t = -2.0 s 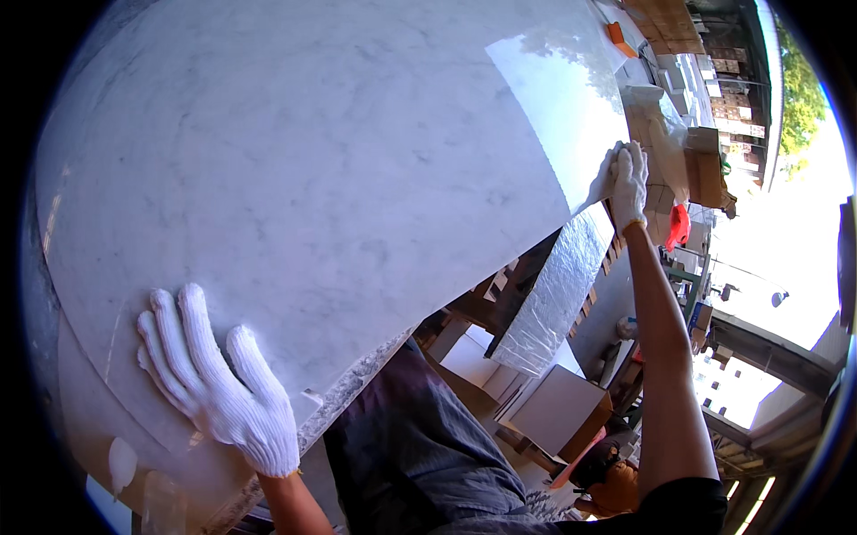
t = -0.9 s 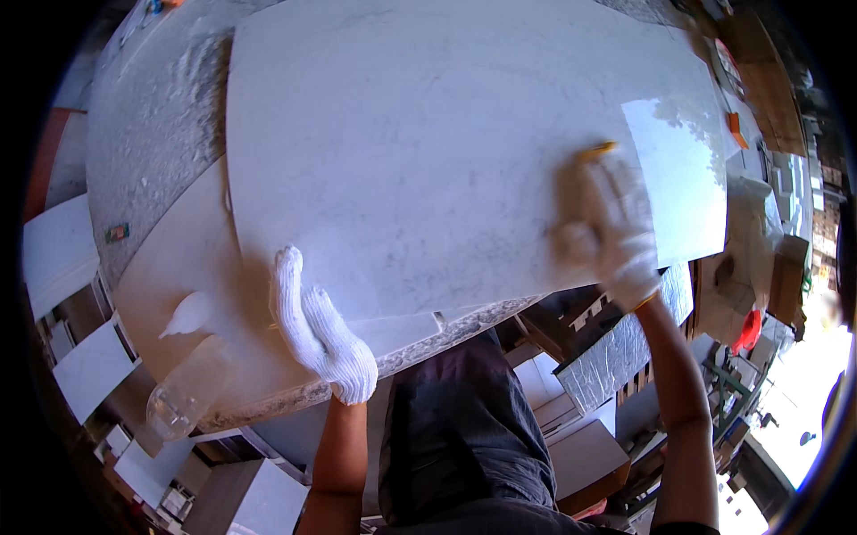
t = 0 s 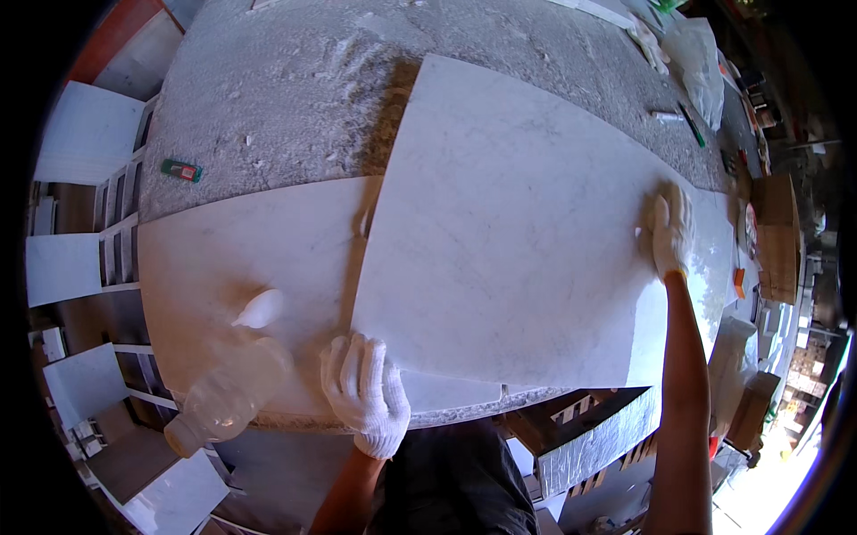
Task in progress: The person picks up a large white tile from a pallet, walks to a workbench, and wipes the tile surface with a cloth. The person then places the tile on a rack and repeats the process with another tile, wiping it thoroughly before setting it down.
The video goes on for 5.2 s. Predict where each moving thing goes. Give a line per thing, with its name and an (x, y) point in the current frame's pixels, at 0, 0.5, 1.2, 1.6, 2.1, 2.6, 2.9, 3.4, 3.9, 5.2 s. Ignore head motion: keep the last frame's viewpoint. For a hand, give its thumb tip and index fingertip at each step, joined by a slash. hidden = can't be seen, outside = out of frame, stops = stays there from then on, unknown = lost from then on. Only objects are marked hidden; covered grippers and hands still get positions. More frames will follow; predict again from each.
white knit glove used as a wiping cloth: (666, 217) (508, 103) (613, 214) (675, 255) (631, 220) (632, 217) (632, 220) (629, 210) (611, 244) (686, 352)
left hand: (390, 367)/(377, 343) (392, 369)/(381, 344) (339, 370)/(317, 349) (346, 370)/(324, 349) (379, 388)/(359, 367) (380, 372)/(360, 352) (379, 367)/(358, 347) (343, 385)/(320, 367) (331, 380)/(316, 354) (339, 368)/(327, 351)
right hand: (657, 201)/(673, 184) (497, 102)/(513, 67) (594, 244)/(607, 203) (657, 268)/(678, 242) (611, 262)/(624, 216) (615, 259)/(629, 218) (607, 261)/(624, 228) (604, 256)/(623, 208) (604, 239)/(619, 196) (684, 350)/(700, 339)

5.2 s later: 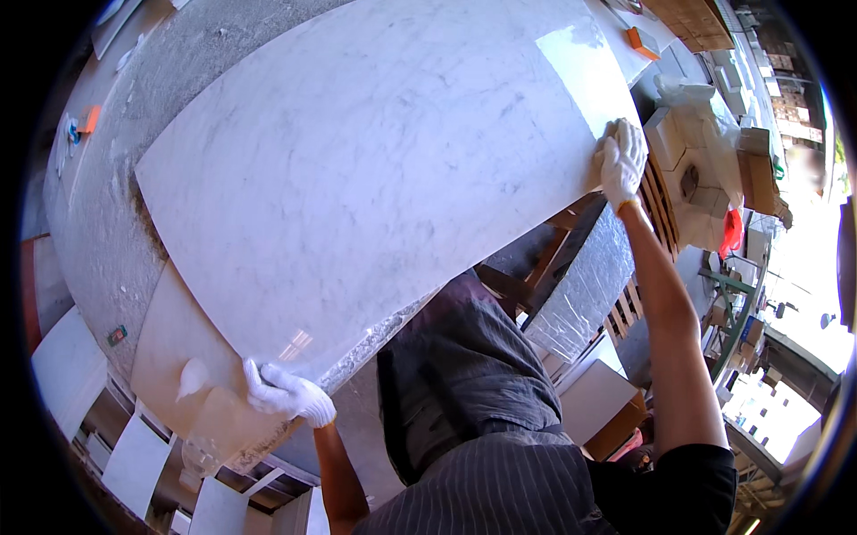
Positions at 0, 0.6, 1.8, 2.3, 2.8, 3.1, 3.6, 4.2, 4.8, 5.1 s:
white knit glove used as a wiping cloth: (612, 144) (376, 263) (459, 276) (573, 202) (613, 165) (613, 151) (540, 21) (330, 147) (464, 2) (575, 58)
left hand: (263, 368)/(249, 363) (269, 345)/(248, 336) (269, 218)/(256, 200) (262, 222)/(246, 202) (261, 225)/(248, 208) (258, 232)/(246, 216) (256, 250)/(239, 232) (270, 232)/(253, 224) (261, 232)/(241, 222) (273, 245)/(253, 234)
right hand: (607, 144)/(620, 123) (396, 290)/(378, 268) (448, 303)/(443, 287) (572, 206)/(568, 195) (620, 151)/(616, 149) (625, 133)/(624, 131) (547, 0)/(552, 0) (364, 135)/(353, 124) (510, 22)/outside (606, 102)/(599, 76)

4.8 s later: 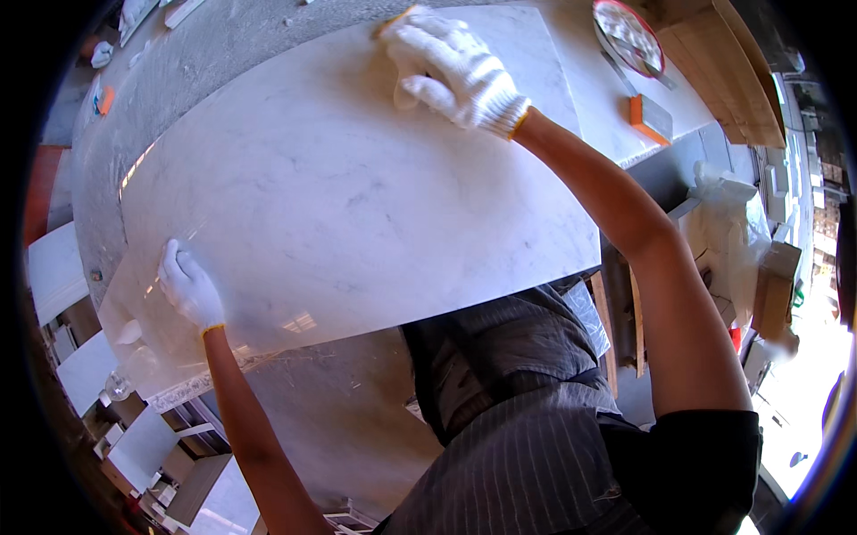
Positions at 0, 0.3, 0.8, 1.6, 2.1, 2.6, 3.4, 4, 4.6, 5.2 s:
white knit glove used as a wiping cloth: (408, 47) (553, 136) (508, 80) (483, 59) stops
left hand: (178, 254)/(170, 240) (189, 264)/(179, 251) (236, 261)/(222, 246) (252, 270)/(237, 255) (273, 275)/(258, 257) (316, 276)/(306, 263) (330, 264)/(312, 254) (331, 261)/(316, 254) (189, 322)/(178, 319) (156, 303)/(154, 297)
right hand: (414, 83)/(404, 39) (552, 197)/(545, 162) (513, 115)/(489, 85) (582, 285)/(582, 262) (556, 271)/(543, 262) (564, 227)/(548, 230) (570, 215)/(546, 215) (569, 208)/(544, 207) (563, 196)/(545, 184) (578, 198)/(552, 189)

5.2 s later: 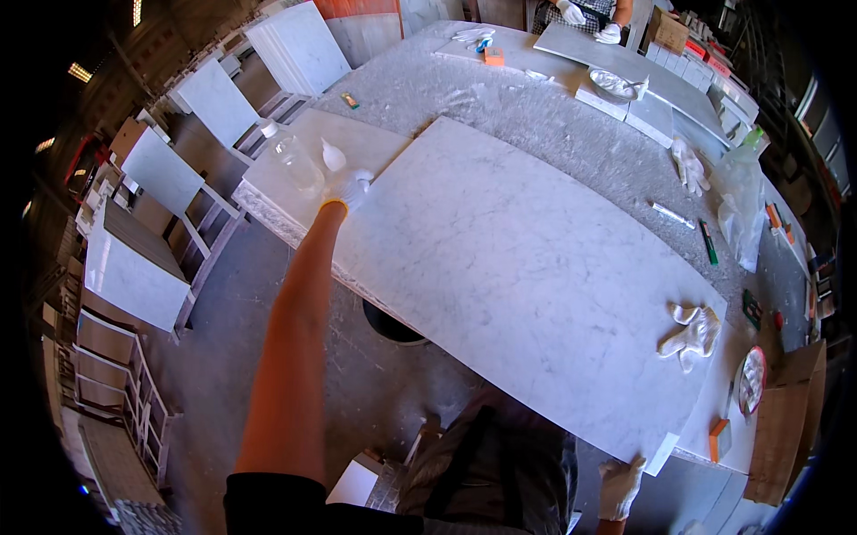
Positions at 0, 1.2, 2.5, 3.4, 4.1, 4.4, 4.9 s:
small folded piece of sandpaper: (364, 185) (549, 317) (596, 522) (577, 479) (672, 439) (654, 459) (656, 452)
left hand: (365, 183)/(366, 178) (523, 314)/(527, 303) (606, 499)/(628, 493) (557, 430)/(601, 423) (564, 417)/(603, 413) (556, 413)/(598, 411) (554, 416)/(600, 407)
right hand: (648, 455)/(635, 441) (627, 451)/(617, 446) (590, 526)/(588, 521) (580, 496)/(585, 483) (661, 467)/(671, 445) (646, 486)/(655, 460) (652, 480)/(657, 453)

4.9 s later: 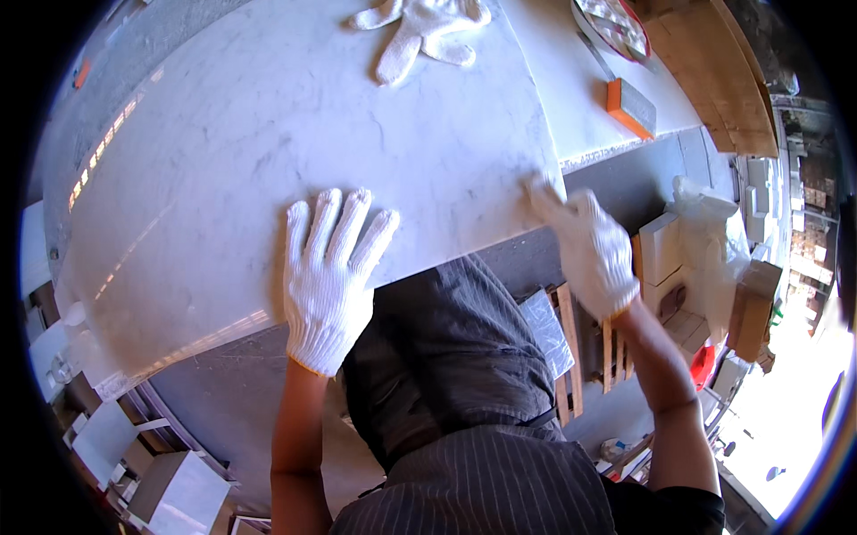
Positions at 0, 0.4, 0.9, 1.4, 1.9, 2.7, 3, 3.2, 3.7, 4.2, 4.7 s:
small folded piece of sandpaper: (540, 189) (542, 199) (546, 182) (430, 303) (375, 313) stops
left hand: (357, 272)/(385, 216) (355, 263)/(385, 210) (359, 248)/(383, 203) (364, 249)/(388, 204) (372, 239)/(394, 195) unknown
right hand: (571, 226)/(542, 189) (563, 230)/(542, 196) (571, 210)/(539, 174) (456, 317)/(431, 303) (390, 312)/(372, 311) (385, 311)/(367, 307) stops

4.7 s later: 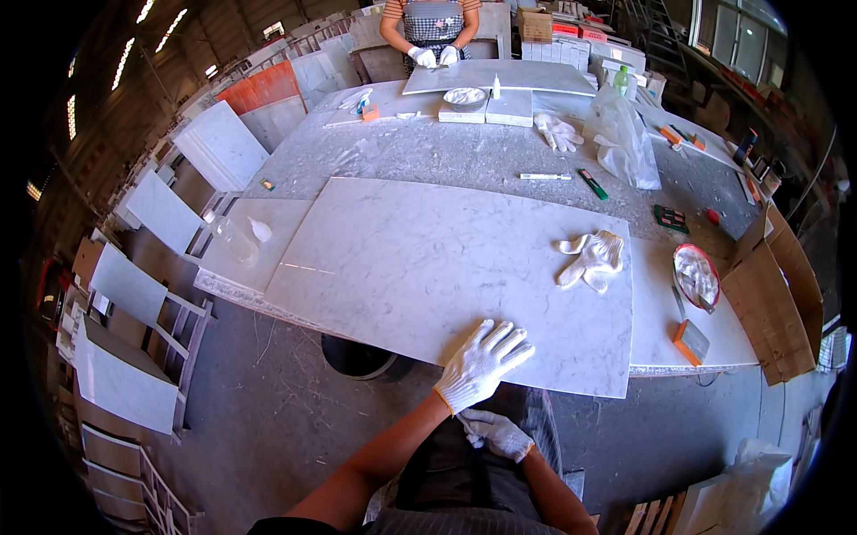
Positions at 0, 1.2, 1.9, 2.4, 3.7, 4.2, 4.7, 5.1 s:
small folded piece of sandpaper: (463, 419) (461, 417) (458, 420) (456, 418) (589, 430) (617, 376) (618, 378) (615, 410)
left hand: (505, 366)/(532, 347) (504, 365)/(529, 347) (508, 374)/(530, 347) (520, 401)/(542, 355) (526, 395)/(539, 368) (517, 391)/(537, 365) stops
right hand: (470, 424)/(459, 414) (470, 423)/(457, 412) (471, 423)/(458, 412) (466, 422)/(454, 412) (593, 449)/(590, 432) (623, 397)/(624, 371) (625, 399)/(624, 374) (619, 425)/(613, 408)

